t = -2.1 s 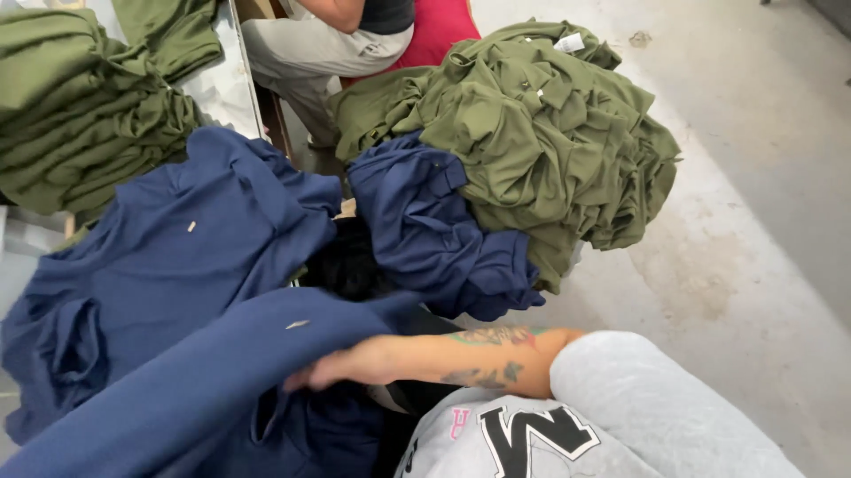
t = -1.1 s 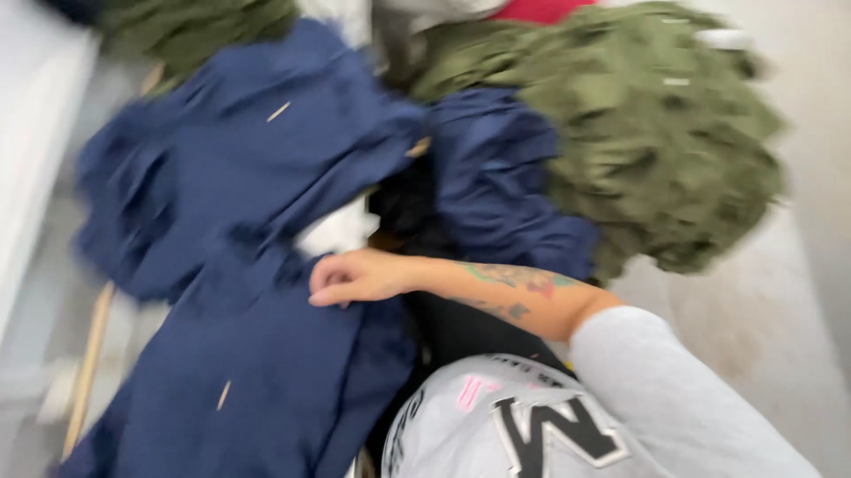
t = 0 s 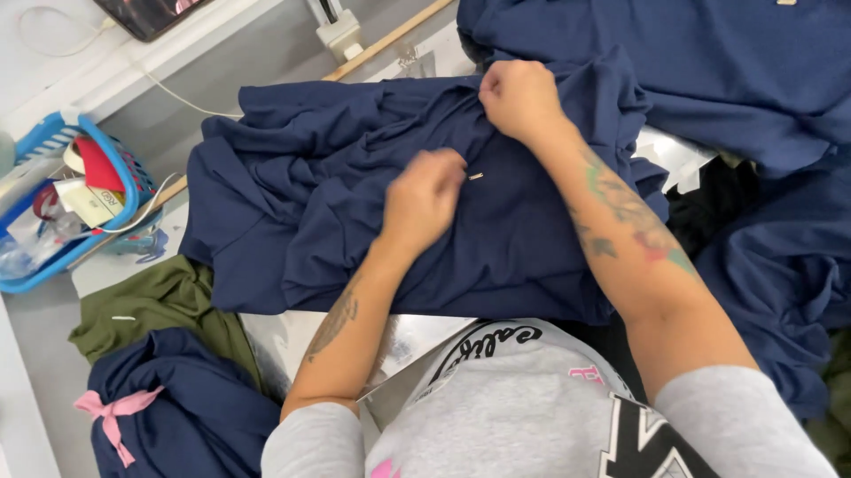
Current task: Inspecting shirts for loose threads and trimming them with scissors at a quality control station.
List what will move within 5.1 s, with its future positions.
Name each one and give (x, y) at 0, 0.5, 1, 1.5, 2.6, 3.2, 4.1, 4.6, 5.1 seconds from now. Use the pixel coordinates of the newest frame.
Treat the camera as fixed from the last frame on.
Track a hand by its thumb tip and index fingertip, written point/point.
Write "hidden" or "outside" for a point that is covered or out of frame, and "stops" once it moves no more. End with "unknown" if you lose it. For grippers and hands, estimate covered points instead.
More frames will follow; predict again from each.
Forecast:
small black thread snips: hidden (430, 202) (411, 187) (386, 166) (511, 207) (514, 204) (237, 269) outside outside
navy blue shirt: (445, 193) (468, 205) (480, 218) (483, 226) (519, 218) (510, 217) (471, 222) (731, 85) outside
left hand: (452, 180)/(461, 168) (435, 216)/(433, 172) (415, 168)/(416, 163) (427, 153)/(429, 170) (544, 194)/(545, 180) (541, 194)/(542, 182) (278, 250)/(277, 267) outside outside
right hand: (487, 87)/(488, 93) (561, 174)/(567, 176) (535, 187)/(535, 174) (579, 151)/(544, 156) (559, 184)/(551, 140) (562, 182)/(553, 145) (622, 241)/(633, 221) outside outside

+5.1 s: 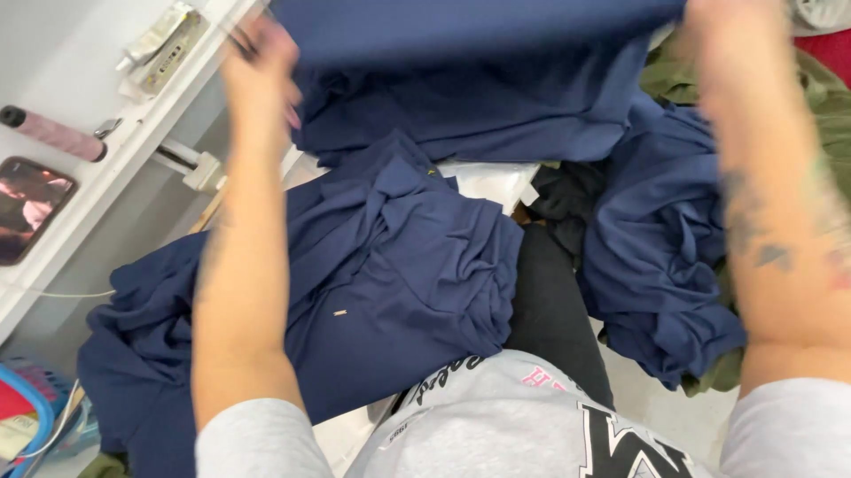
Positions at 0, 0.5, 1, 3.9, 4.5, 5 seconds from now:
small black thread snips: (243, 42) (310, 127) hidden outside (43, 477) (154, 425)
navy blue shirt: (465, 53) (478, 89) (466, 15) (390, 127) stops
navy blue shirt: (359, 292) (359, 292) (359, 292) (311, 407) (332, 364) (346, 334)
left hand: (284, 42)/(267, 36) (346, 132)/(324, 140) (296, 8)/(280, 0) outside unknown
right hand: (677, 42)/(678, 49) (631, 91)/(609, 85) (591, 6)/outside (591, 402)/(559, 341) unknown

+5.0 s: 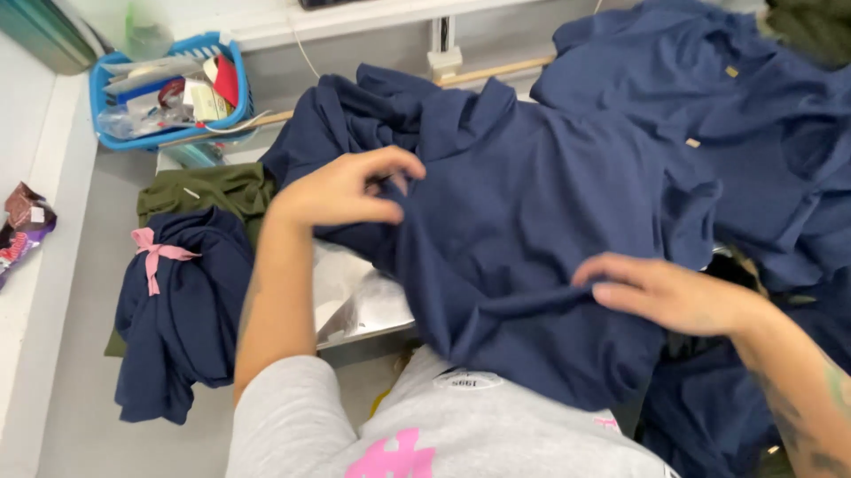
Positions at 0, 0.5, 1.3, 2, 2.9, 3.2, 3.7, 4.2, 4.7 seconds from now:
small black thread snips: (383, 179) (505, 113) (458, 191) hidden hidden (619, 246) (619, 234) (618, 222) (623, 233)
navy blue shirt: (539, 239) (540, 248) (531, 252) (544, 259) (550, 262) (544, 283) (563, 282) stops
left hand: (396, 216)/(419, 178) (513, 125)/(519, 96) (465, 206)/(473, 188) (537, 198)/(517, 192) (551, 165)/(553, 149) (636, 231)/(650, 227) (641, 219)/(641, 220) (613, 222)/(636, 204) (624, 233)/(647, 216)
right hand: (601, 288)/(580, 283) (598, 146)/(615, 126) (609, 220)/(625, 236) (649, 217)/(651, 212) (656, 216)/(652, 205) (647, 225)/(643, 211) (628, 230)/(640, 215) (640, 231)/(640, 219) (633, 239)/(634, 224)

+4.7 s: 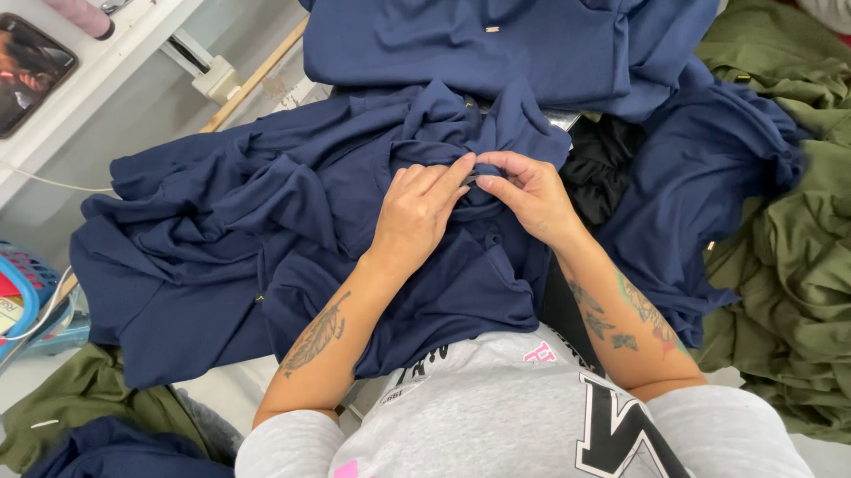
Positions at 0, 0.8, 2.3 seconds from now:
small black thread snips: (463, 187) (466, 178) (364, 206)
navy blue shirt: (449, 252) (447, 253) (452, 233)
left hand: (464, 185)/(472, 158) (461, 183)/(468, 159) (410, 189)/(424, 207)
right hand: (481, 178)/(474, 159) (482, 179)/(472, 159) (509, 166)/(484, 162)

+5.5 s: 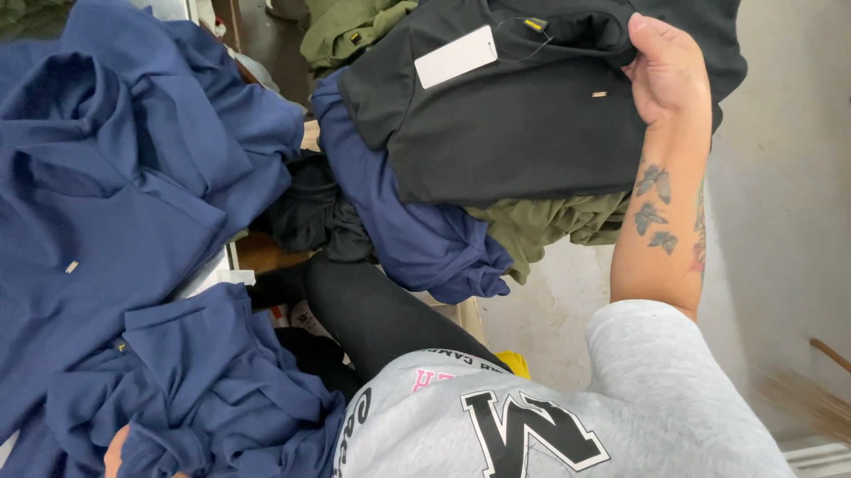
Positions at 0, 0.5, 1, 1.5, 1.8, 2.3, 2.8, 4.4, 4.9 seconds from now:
small black thread snips: hidden hidden hidden hidden (496, 123) (485, 145) (486, 146) hidden hidden
black shirt with hang tag: (525, 113) (525, 112) (530, 123) (542, 130) (549, 128) (529, 146) (526, 146) (476, 113) (500, 109)
black shirt with hang tag: hidden hidden outside outside outside (613, 13) (664, 9) hidden hidden
right hand: (632, 16)/(628, 38) (620, 29)/(635, 25) outside (679, 166)/(656, 146) (662, 75)/(674, 71) outside/(658, 5) (667, 11)/(680, 36) outside unknown

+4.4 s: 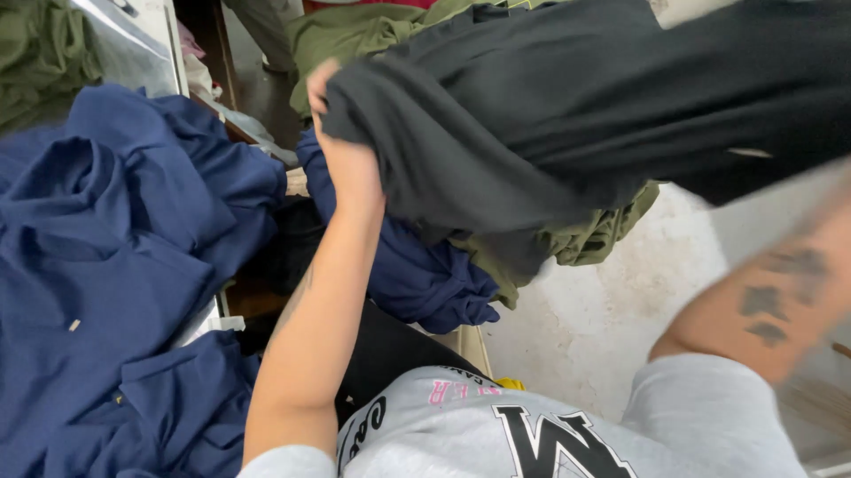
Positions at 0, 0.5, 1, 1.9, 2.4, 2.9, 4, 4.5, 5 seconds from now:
small black thread snips: hidden hidden hidden (225, 398) (227, 421) (220, 429) (223, 426) (230, 421) (232, 420)
black shirt with hang tag: (432, 153) (462, 146) (462, 182) (369, 306) stops
black shirt with hang tag: (691, 100) hidden hidden outside outside outside outside outside outside
left hand: (405, 121)/(397, 94) (477, 115)/(473, 93) (472, 131)/(466, 100) (235, 408)/(219, 371) (251, 417)/(242, 392) (243, 413)/(244, 403) (213, 434)/(213, 413) (218, 432)/(222, 410) (221, 433)/(225, 409)

